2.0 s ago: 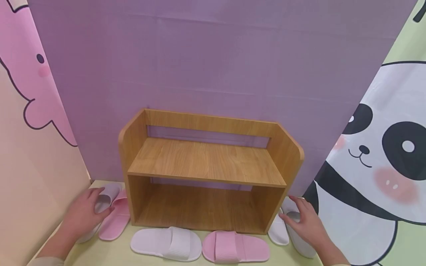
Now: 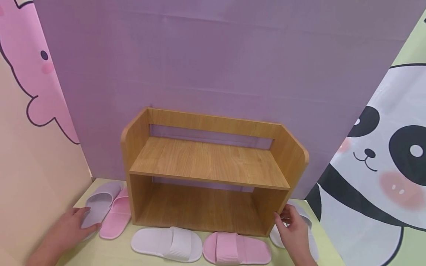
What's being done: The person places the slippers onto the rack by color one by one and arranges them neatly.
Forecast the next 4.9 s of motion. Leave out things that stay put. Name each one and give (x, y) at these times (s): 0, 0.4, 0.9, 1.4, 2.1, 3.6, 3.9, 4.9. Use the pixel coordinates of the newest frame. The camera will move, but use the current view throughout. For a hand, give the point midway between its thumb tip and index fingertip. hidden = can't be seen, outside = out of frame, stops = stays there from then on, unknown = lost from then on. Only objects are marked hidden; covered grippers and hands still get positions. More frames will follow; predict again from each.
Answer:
lavender slipper: (99, 206) (99, 206) (99, 204) (98, 201) (96, 190) (95, 155) (95, 149) (110, 137)
left hand: (107, 213) (107, 215) (106, 216) (103, 209) (102, 201) (105, 174) (105, 169) (117, 158)

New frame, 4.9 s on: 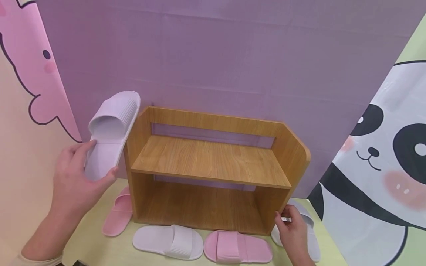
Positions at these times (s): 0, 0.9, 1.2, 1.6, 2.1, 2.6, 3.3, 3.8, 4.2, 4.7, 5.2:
lavender slipper: (111, 135) (138, 137) (144, 140) (153, 147) (161, 151) (163, 154) (162, 154) (162, 155) (161, 156) stops
left hand: (118, 156) (142, 155) (147, 156) (156, 159) (164, 162) (167, 164) (167, 165) (167, 165) (167, 168) (154, 177) (140, 182)

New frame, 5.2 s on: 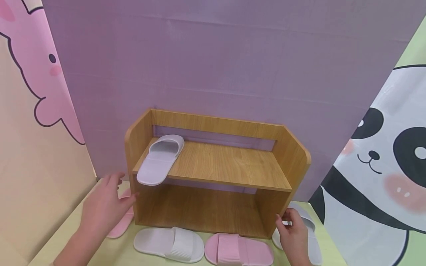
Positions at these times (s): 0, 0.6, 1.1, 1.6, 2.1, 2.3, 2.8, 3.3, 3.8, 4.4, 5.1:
lavender slipper: (306, 231) (306, 231) (306, 231) (306, 231) (306, 231) (306, 231) (306, 231) (306, 231) (303, 229) (307, 224) (314, 209)
left hand: (142, 184) (146, 189) (146, 193) (148, 195) stops
right hand: (285, 211) (284, 211) (285, 211) (284, 211) (289, 213) (296, 217) (309, 229) (308, 235) (308, 234) (312, 229) (317, 217)

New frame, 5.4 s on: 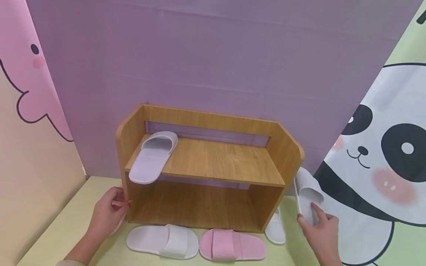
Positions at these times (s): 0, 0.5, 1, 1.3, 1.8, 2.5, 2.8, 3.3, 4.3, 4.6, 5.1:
lavender slipper: (309, 199) (315, 187) (326, 178) (326, 175) (323, 169) (287, 166) (261, 165) (216, 163) (197, 161) (195, 161) (191, 161)
right hand: (311, 208) (314, 199) (324, 189) (324, 188) (320, 185) (290, 184) (268, 184) (229, 179) (207, 169) (202, 168) (198, 177)

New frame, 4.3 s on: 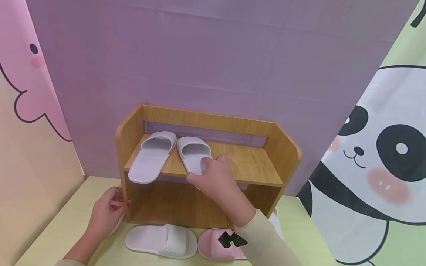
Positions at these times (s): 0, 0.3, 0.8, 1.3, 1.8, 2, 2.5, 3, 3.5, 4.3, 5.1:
lavender slipper: (196, 160) (194, 160) (190, 160) (185, 159) stops
right hand: (205, 168) (200, 168) (197, 177) (191, 177) (190, 176) (189, 177) (195, 179) (205, 179) (227, 189) (265, 212) (281, 220)

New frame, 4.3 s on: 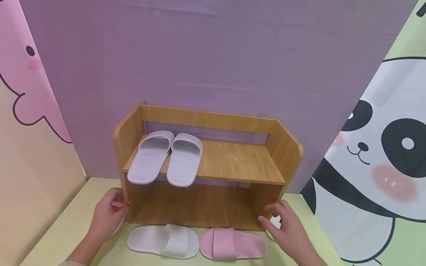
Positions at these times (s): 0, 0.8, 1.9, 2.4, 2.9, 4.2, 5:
white slipper: (274, 222) (274, 222) (274, 222) (276, 221) (277, 221) (279, 217) (286, 207)
right hand: (267, 211) (284, 219) (279, 221) (276, 221) (279, 223) (283, 220) (290, 214)

